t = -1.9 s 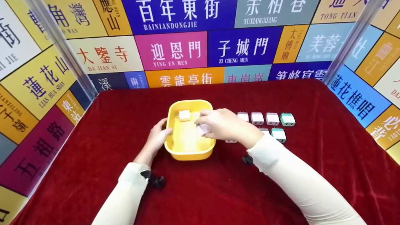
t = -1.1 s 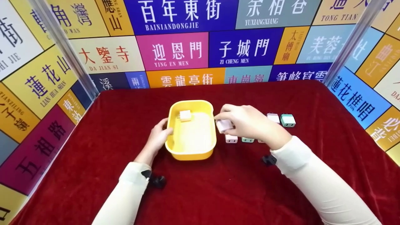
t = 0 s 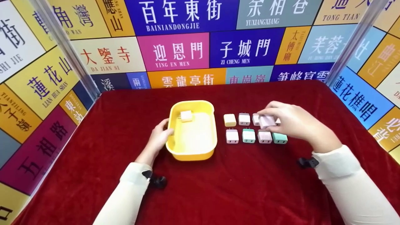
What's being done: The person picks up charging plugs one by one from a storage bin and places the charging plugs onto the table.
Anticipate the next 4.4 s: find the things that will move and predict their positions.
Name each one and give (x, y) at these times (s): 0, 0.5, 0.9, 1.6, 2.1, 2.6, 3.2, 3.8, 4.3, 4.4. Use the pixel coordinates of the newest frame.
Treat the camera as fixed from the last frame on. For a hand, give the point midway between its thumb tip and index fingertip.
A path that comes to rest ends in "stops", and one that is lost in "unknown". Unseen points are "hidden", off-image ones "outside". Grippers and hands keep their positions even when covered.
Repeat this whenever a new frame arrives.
lilac and white charging plug: (267, 121) (282, 122) (292, 123) (296, 131) (295, 134) stops
right hand: (266, 120) (281, 120) (291, 121) (297, 128) (297, 131) (296, 135) (295, 135) (296, 134) (297, 130) (296, 128)

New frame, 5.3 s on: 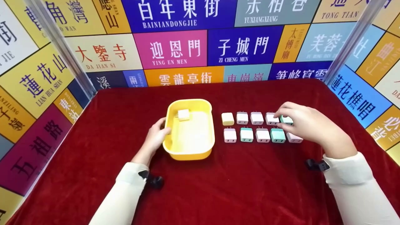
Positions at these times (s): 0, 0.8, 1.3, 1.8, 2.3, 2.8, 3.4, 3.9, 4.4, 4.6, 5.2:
right hand: (280, 121) (237, 117) (208, 116) (185, 117) (174, 115) (178, 117) (184, 117) (186, 119) (185, 121) (187, 119) (189, 112)

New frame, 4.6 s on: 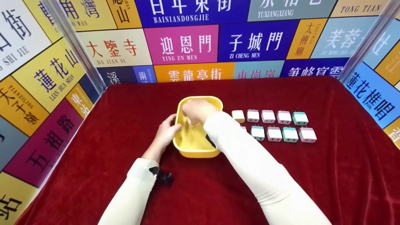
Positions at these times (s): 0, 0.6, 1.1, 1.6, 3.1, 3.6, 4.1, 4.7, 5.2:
pale pink charging plug: hidden (194, 110) (199, 109) (216, 108) (243, 142) (243, 147) stops
right hand: (197, 116) (200, 109) (198, 109) (215, 109) (244, 142) (243, 146) (245, 148) stops

